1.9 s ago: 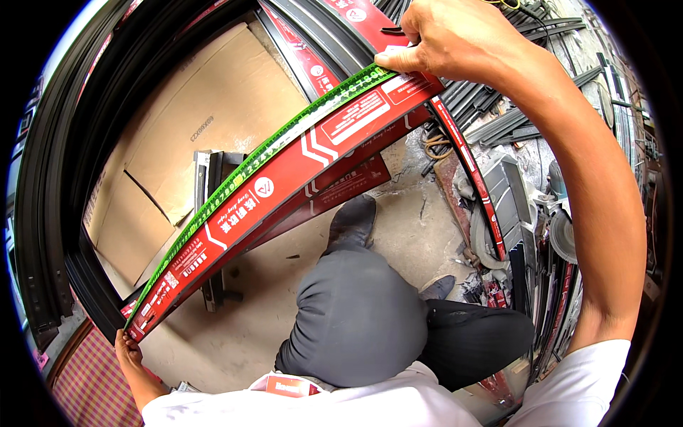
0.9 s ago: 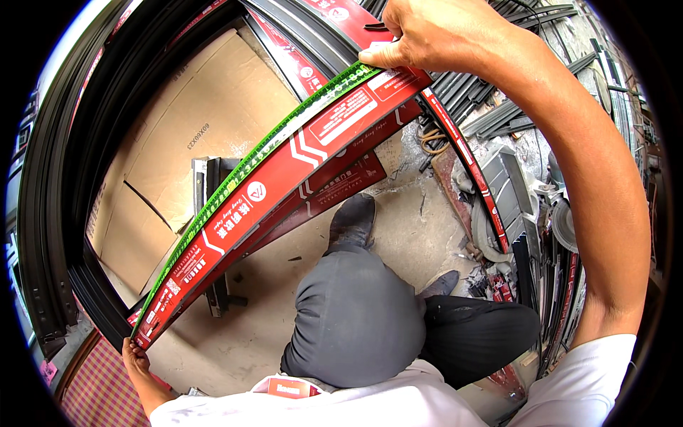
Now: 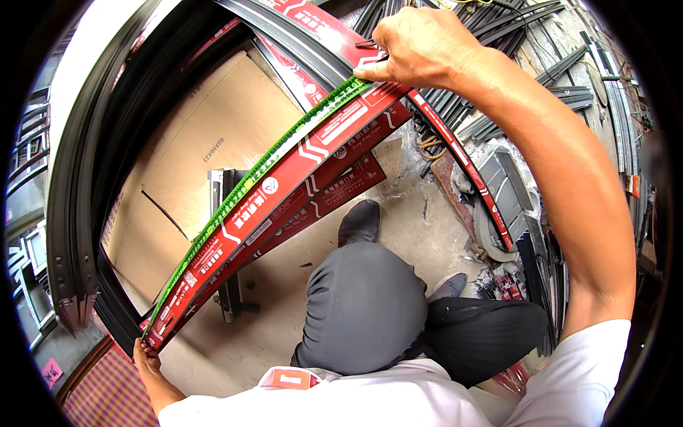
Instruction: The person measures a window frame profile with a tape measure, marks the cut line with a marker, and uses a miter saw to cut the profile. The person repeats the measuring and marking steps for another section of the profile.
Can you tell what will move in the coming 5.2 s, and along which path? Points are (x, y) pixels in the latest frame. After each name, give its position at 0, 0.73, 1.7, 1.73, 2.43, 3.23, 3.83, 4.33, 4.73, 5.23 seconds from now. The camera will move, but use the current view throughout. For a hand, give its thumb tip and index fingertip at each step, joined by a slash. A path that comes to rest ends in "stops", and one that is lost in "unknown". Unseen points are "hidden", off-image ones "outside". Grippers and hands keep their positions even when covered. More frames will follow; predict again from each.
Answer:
green tape measure: (245, 186) (227, 265) (490, 340) (502, 344) (529, 197) (442, 135) (433, 131) stops
left hand: (138, 335)/(140, 341) (121, 339)/(127, 339) unknown
right hand: (362, 70)/(400, 51) (510, 150)/(555, 145) (566, 325)/(564, 324) (564, 329)/(562, 328) (537, 329)/(534, 338) (522, 270)/(524, 279) (516, 255)/(518, 266) stops

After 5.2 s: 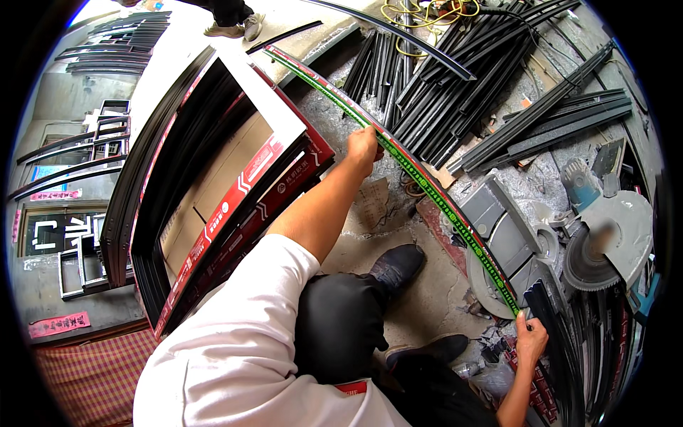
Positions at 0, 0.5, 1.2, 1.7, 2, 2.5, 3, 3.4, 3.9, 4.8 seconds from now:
green tape measure: (411, 171) (413, 172) (431, 194) (443, 212) (454, 220) (454, 223) (452, 224) (453, 224) (453, 224) (444, 204)
short red and black profile strip: (414, 163) (416, 163) (414, 170) (443, 196) (445, 201) (444, 202) (443, 202) (443, 201) (443, 200) (433, 179)
left hand: (373, 128)/(380, 133) (371, 125)/(377, 133) (370, 128)/(370, 138) (427, 206)/(449, 181) (427, 198)/(447, 187) (424, 193)/(447, 186) (421, 189)/(446, 185) (422, 188)/(445, 185) (423, 188)/(446, 185) (410, 166)/(431, 161)
right hand: (522, 313)/(526, 326) (523, 313)/(527, 326) (519, 315)/(522, 332) (512, 309)/(516, 325) (512, 308)/(516, 324) (510, 309)/(513, 330) (507, 311)/(511, 332) (508, 310)/(511, 333) (509, 309)/(514, 331) (503, 293)/(508, 317)

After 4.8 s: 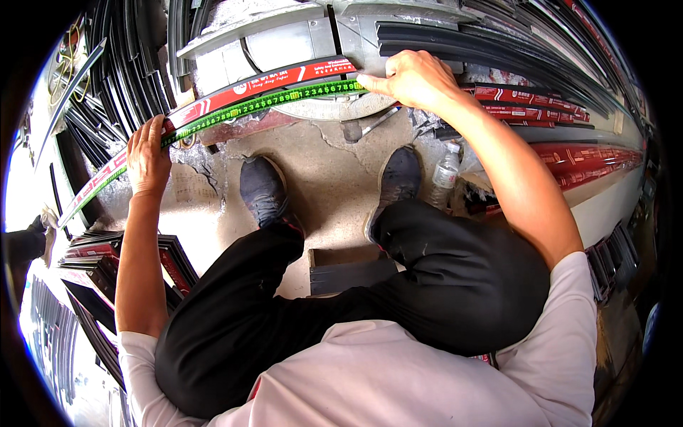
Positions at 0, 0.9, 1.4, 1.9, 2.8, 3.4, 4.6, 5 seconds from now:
green tape measure: (192, 128) (193, 122) (193, 122) (193, 122) (193, 125) (194, 134) (202, 147) (213, 157)
left hand: (161, 139)/(161, 115) (162, 137)/(161, 114) (163, 138)/(161, 114) (163, 138)/(159, 109) (161, 134)/(160, 103) (163, 140)/(160, 102) (181, 163)/(175, 145) (201, 170)/(193, 162)
right hand: (361, 83)/(404, 92) (360, 72)/(405, 77) (358, 71)/(406, 78) (355, 79)/(406, 83) (363, 77)/(406, 84) (367, 89)/(405, 97) (384, 116)/(418, 119) (385, 123)/(419, 125)

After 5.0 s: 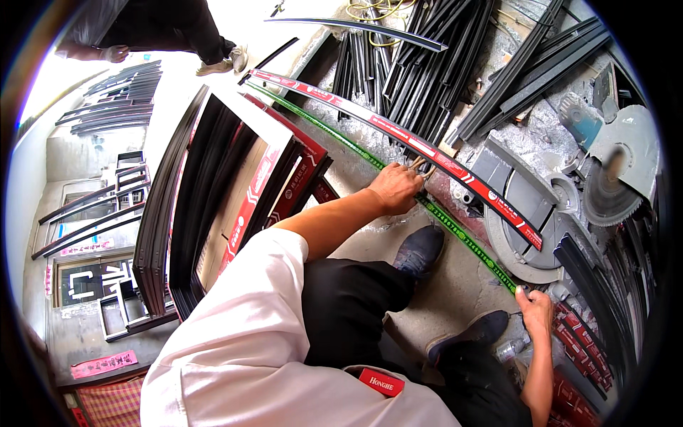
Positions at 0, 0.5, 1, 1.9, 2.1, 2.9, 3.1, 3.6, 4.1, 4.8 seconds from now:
green tape measure: (422, 199) (403, 203) (403, 203) (404, 215) (404, 214) (395, 202) (399, 211) stops
short red and black profile strip: (411, 140) (411, 140) (411, 140) (411, 140) (411, 140) (408, 156) (400, 163) (425, 171) (421, 175) (433, 139)
left hand: (409, 197)/(412, 186) (405, 201)/(403, 193) (402, 197)/(404, 191) (412, 218)/(411, 202) (427, 200)/(431, 188) (420, 163)/(427, 156) (412, 167)/(427, 158) (440, 180)/(445, 172) (475, 230)/(479, 221) (437, 145)/(441, 135)
right hand: (520, 289)/(531, 307) (513, 290)/(523, 309) (506, 299)/(517, 298) (494, 310)/(503, 296) (493, 308)/(503, 294) (494, 313)/(505, 289) (496, 310)/(506, 289) (491, 292)/(497, 295) (511, 281)/(525, 267) (528, 268)/(538, 263)

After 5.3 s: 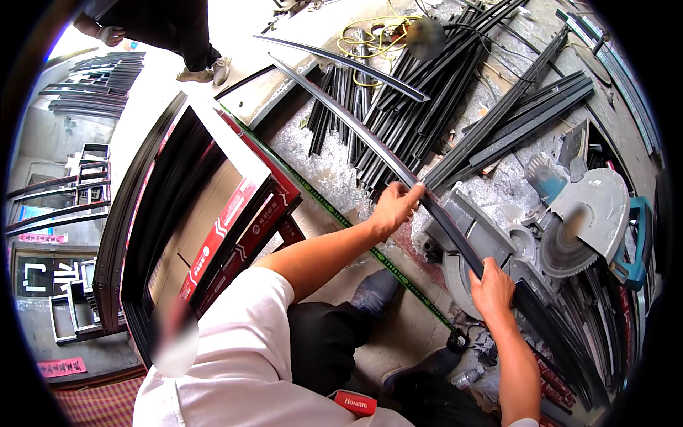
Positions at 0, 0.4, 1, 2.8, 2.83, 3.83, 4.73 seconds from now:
short red and black profile strip: (400, 171) (408, 169) (427, 128) stops
long red and black profile strip: hidden hidden (554, 336) (554, 324) (555, 327) (559, 330) (535, 330)
left hand: (422, 184)/(414, 195) (416, 171)/(411, 182) (407, 135)/(406, 140) (405, 241)/(400, 243) (403, 241)/(398, 243) (402, 242)/(396, 244) (458, 258)/(461, 281)
right hand: (472, 272)/(485, 268) (468, 265)/(488, 248) (533, 318)/(549, 301) (539, 308)/(544, 302) (539, 308)/(545, 301) (540, 312)/(546, 305) (496, 309)/(513, 296)

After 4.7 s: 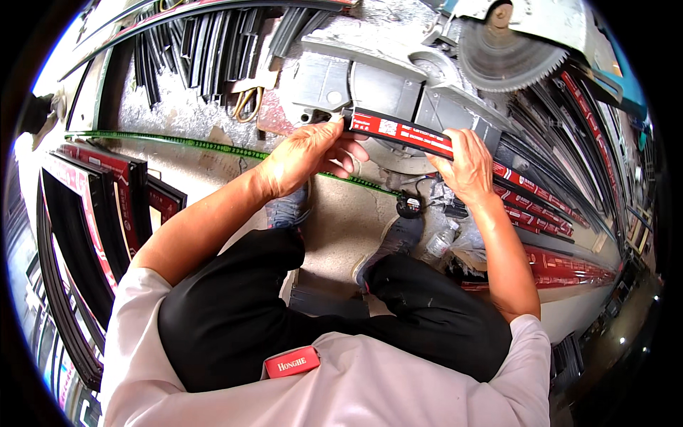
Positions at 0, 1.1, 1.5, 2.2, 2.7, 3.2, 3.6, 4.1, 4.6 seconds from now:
long red and black profile strip: (496, 171) (485, 175) (484, 179) (487, 181) (491, 183) (498, 185) (501, 185) (478, 176) (493, 187)
left hand: (338, 116)/(362, 141) (336, 125)/(355, 144) (335, 130)/(353, 144) (336, 130)/(352, 144) (337, 130)/(351, 144) (335, 137)/(349, 146) (331, 134)/(352, 148) (339, 132)/(343, 151) (340, 136)/(340, 155)
right hand: (432, 156)/(447, 134) (419, 159)/(431, 136) (420, 159)/(433, 142) (430, 150)/(444, 148) (439, 145)/(442, 143) (435, 145)/(436, 145) (425, 144)/(439, 152) (402, 174)/(412, 153) (381, 177)/(395, 152)

